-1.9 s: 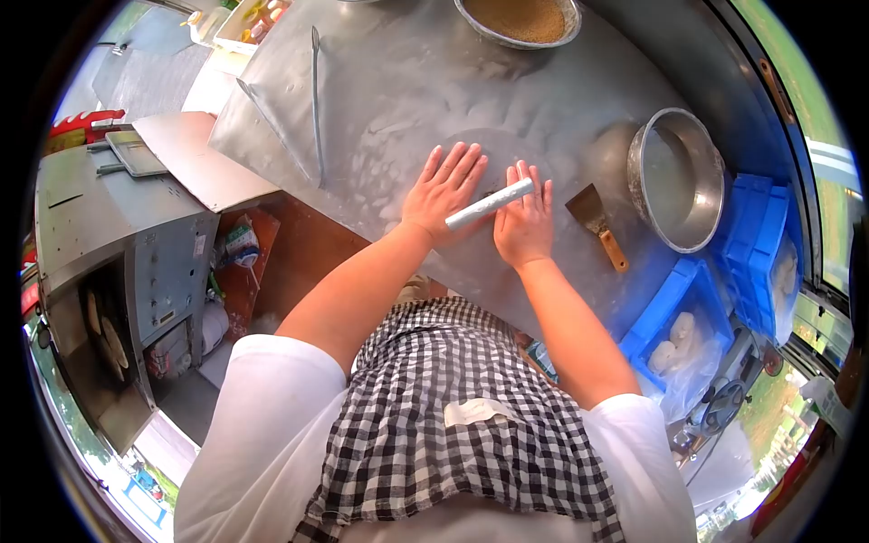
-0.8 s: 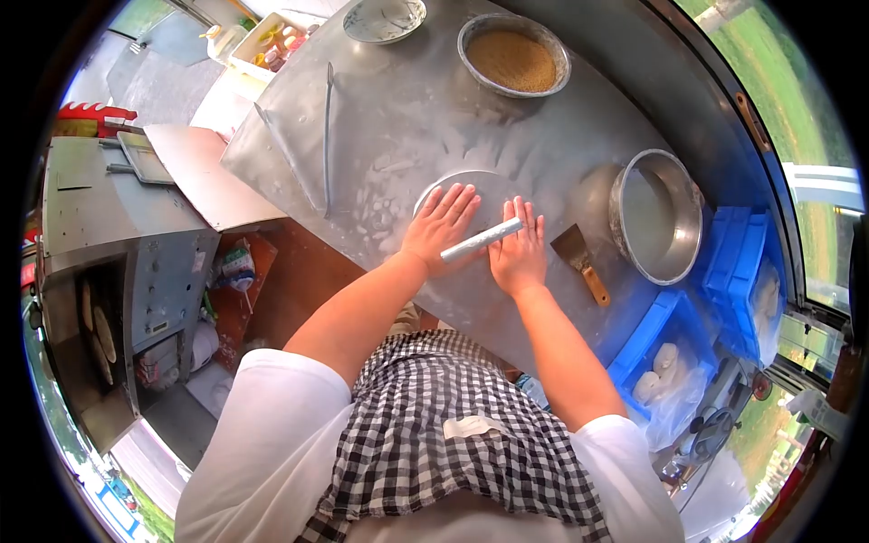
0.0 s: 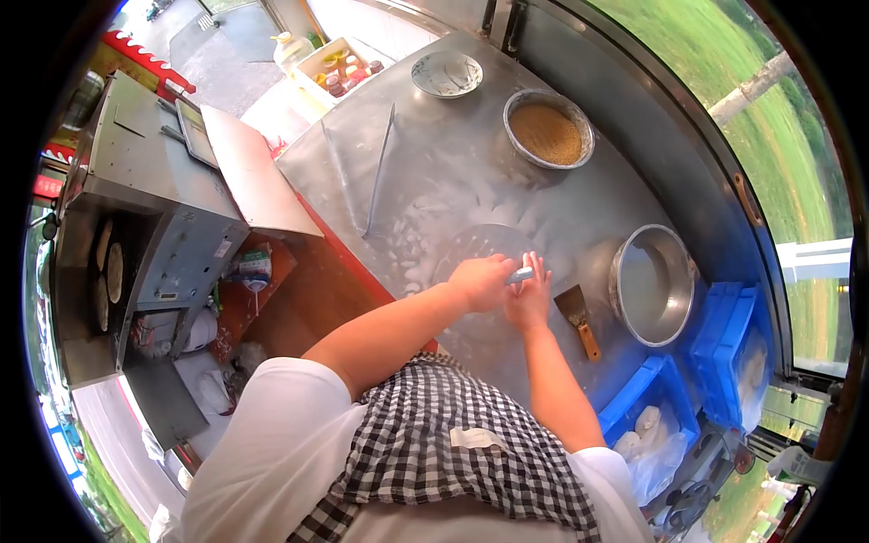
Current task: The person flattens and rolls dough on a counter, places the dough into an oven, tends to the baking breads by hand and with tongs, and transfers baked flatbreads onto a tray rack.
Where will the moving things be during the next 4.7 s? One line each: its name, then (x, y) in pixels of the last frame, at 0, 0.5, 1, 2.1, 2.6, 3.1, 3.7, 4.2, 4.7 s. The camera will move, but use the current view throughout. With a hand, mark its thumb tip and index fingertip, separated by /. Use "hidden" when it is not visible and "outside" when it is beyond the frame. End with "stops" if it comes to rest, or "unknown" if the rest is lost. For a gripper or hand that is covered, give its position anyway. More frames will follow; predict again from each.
round metal dough press with handle: (492, 278) (500, 238) (370, 174) stops
pale flattened dough round: hidden (498, 310) (498, 310) (487, 269) (490, 273) (488, 275) (488, 272) (429, 290) (230, 352)
left hand: (509, 290)/(504, 277) (491, 221)/(490, 203) (369, 157)/(365, 146) (434, 317)/(448, 307) (440, 314)/(450, 300) (436, 300)/(440, 282) (474, 276)/(474, 270) (435, 282)/(447, 273) (277, 323)/(284, 302)
right hand: (510, 283)/(529, 256) (579, 291)/(592, 277) (536, 287)/(550, 271) (497, 299)/(502, 294) (523, 288)/(539, 285) (529, 286)/(532, 289) (507, 277)/(506, 279) (411, 336)/(423, 330) (275, 403)/(277, 384)

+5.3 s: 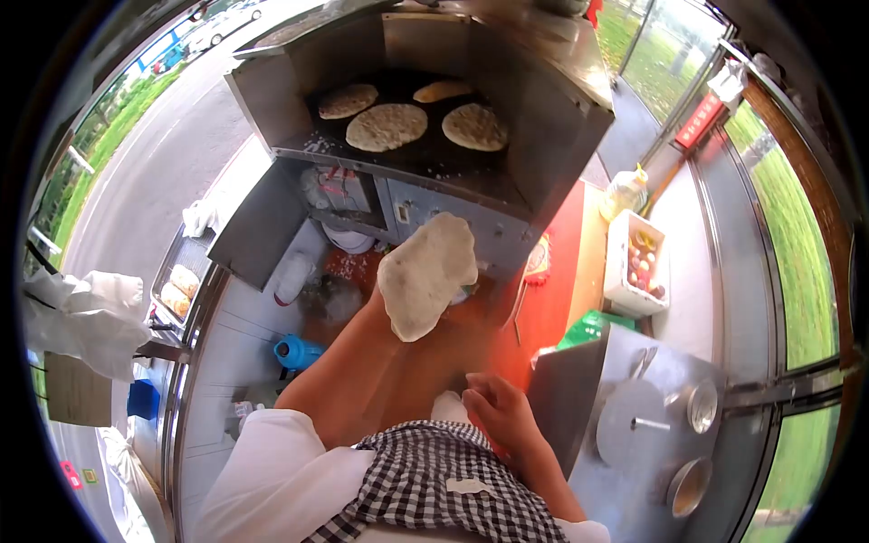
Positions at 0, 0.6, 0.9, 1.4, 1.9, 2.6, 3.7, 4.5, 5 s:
pale flattened dough round: (428, 274) (369, 110) (355, 76) (362, 79) (377, 84) (381, 86) (370, 79) (362, 71) (361, 72)
left hand: (459, 273)/(461, 266) (368, 92)/(382, 80) (357, 64)/(370, 57) (375, 78)/(375, 75) (390, 81)/(397, 72) (381, 78)/(393, 72) (377, 77)/(379, 77) (377, 68)/(382, 64) (377, 69)/(384, 63)
right hand: (467, 394)/(470, 378) (438, 226)/(440, 219) (405, 183)/(407, 179) (404, 131)/(407, 130) (415, 121)/(415, 123) (413, 116)/(415, 120) (420, 119)/(422, 120) stops

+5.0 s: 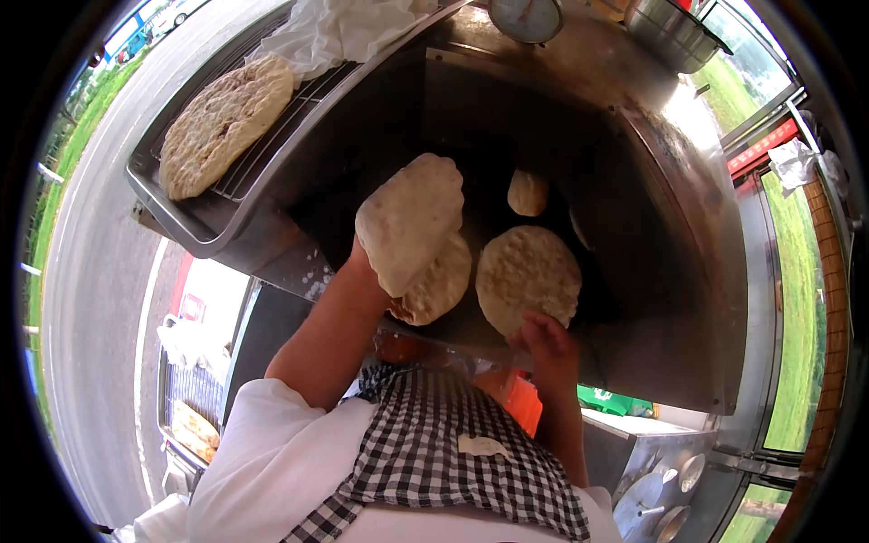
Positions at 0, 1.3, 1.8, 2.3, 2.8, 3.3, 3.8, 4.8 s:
pale flattened dough round: (409, 221) (407, 222) (409, 226) (406, 229) (420, 229) (434, 229) (442, 232) (382, 232)
left hand: (445, 219)/(456, 201) (435, 211)/(431, 211) (428, 219)/(424, 218) (419, 223)/(419, 220) (437, 221)/(438, 218) (449, 223)/(449, 222) (474, 236)/(472, 233) (405, 239)/(420, 215)

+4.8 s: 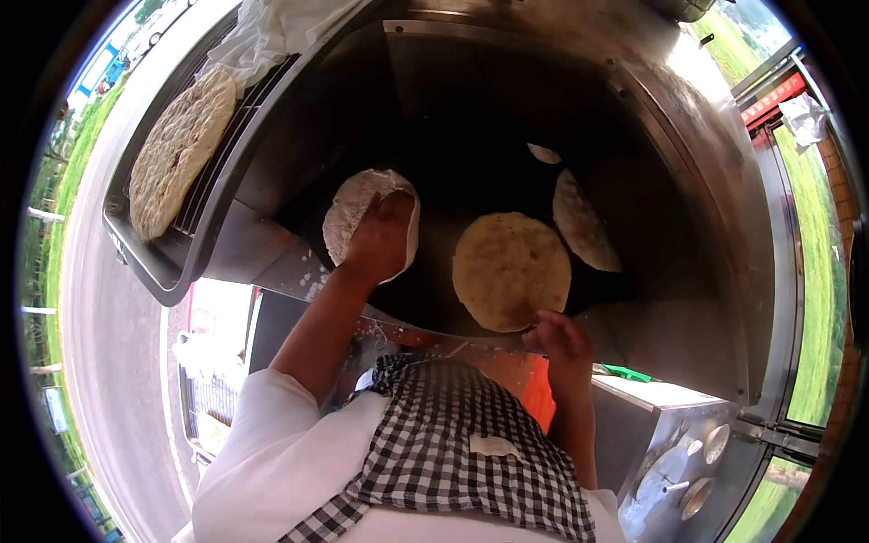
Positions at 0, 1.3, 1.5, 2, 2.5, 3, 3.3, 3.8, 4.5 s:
pale flattened dough round: (371, 225) (408, 240) (409, 242) (420, 247) (421, 253) (429, 257) (434, 261) (441, 263) (456, 266)
left hand: (397, 230)/(410, 202) (431, 228)/(411, 186) (432, 224)/(409, 182) (385, 269)/(370, 221) (405, 321)/(406, 272) (436, 348)/(444, 299) (410, 333)/(410, 275) stops
right hand: (542, 324)/(539, 313) (542, 330)/(536, 319) (535, 330)/(532, 319) (530, 332)/(528, 320) (516, 334)/(514, 318) (468, 335)/(478, 307) (455, 345)/(467, 299) (455, 352)/(471, 308) (477, 346)/(499, 305)

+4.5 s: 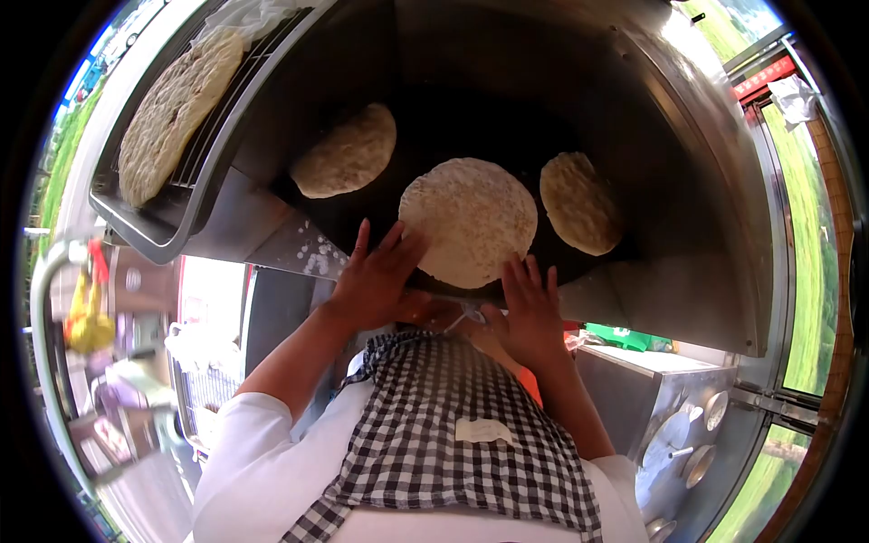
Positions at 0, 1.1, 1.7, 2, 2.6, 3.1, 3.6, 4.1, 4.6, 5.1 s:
pale flattened dough round: (467, 223) (478, 222) (483, 220) (483, 220) (516, 209) stops
golden part-baked flatbread: (345, 152) (345, 152) (345, 152) (345, 152) (336, 199) (352, 225) (373, 223) (391, 223) (394, 223) (410, 210)
left hand: (420, 295)/(421, 237) (463, 322)/(476, 283) (506, 322)/(518, 272) (467, 306)/(469, 253) (375, 210)/(357, 176) (382, 234)/(385, 204) (402, 241)/(413, 210) (377, 229)/(377, 195) (337, 247)/(334, 217) (372, 329)/(370, 303)
right hand: (489, 307)/(510, 264) (496, 314)/(513, 271) (518, 298)/(535, 260) (514, 299)/(526, 265) (510, 320)/(524, 288) (476, 358)/(494, 334) (461, 367)/(477, 346) (460, 374)/(476, 353) (459, 387)/(476, 366) (502, 427)/(518, 407)

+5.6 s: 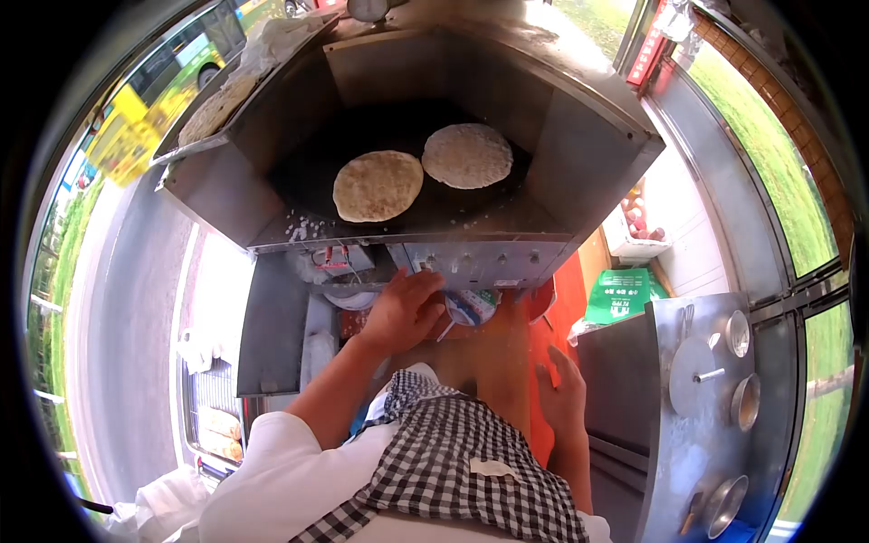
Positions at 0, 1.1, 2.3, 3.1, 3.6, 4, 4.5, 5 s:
left hand: (436, 309)/(440, 281) (607, 418)/(622, 401) (687, 503)/(696, 506) (686, 533)/(693, 532) (701, 519)/(709, 517) (696, 509)/(705, 509) (693, 512)/(698, 510) (701, 509)/(710, 503)
right hand: (541, 367)/(554, 348) (625, 498)/(637, 489) outside outside outside outside outside outside

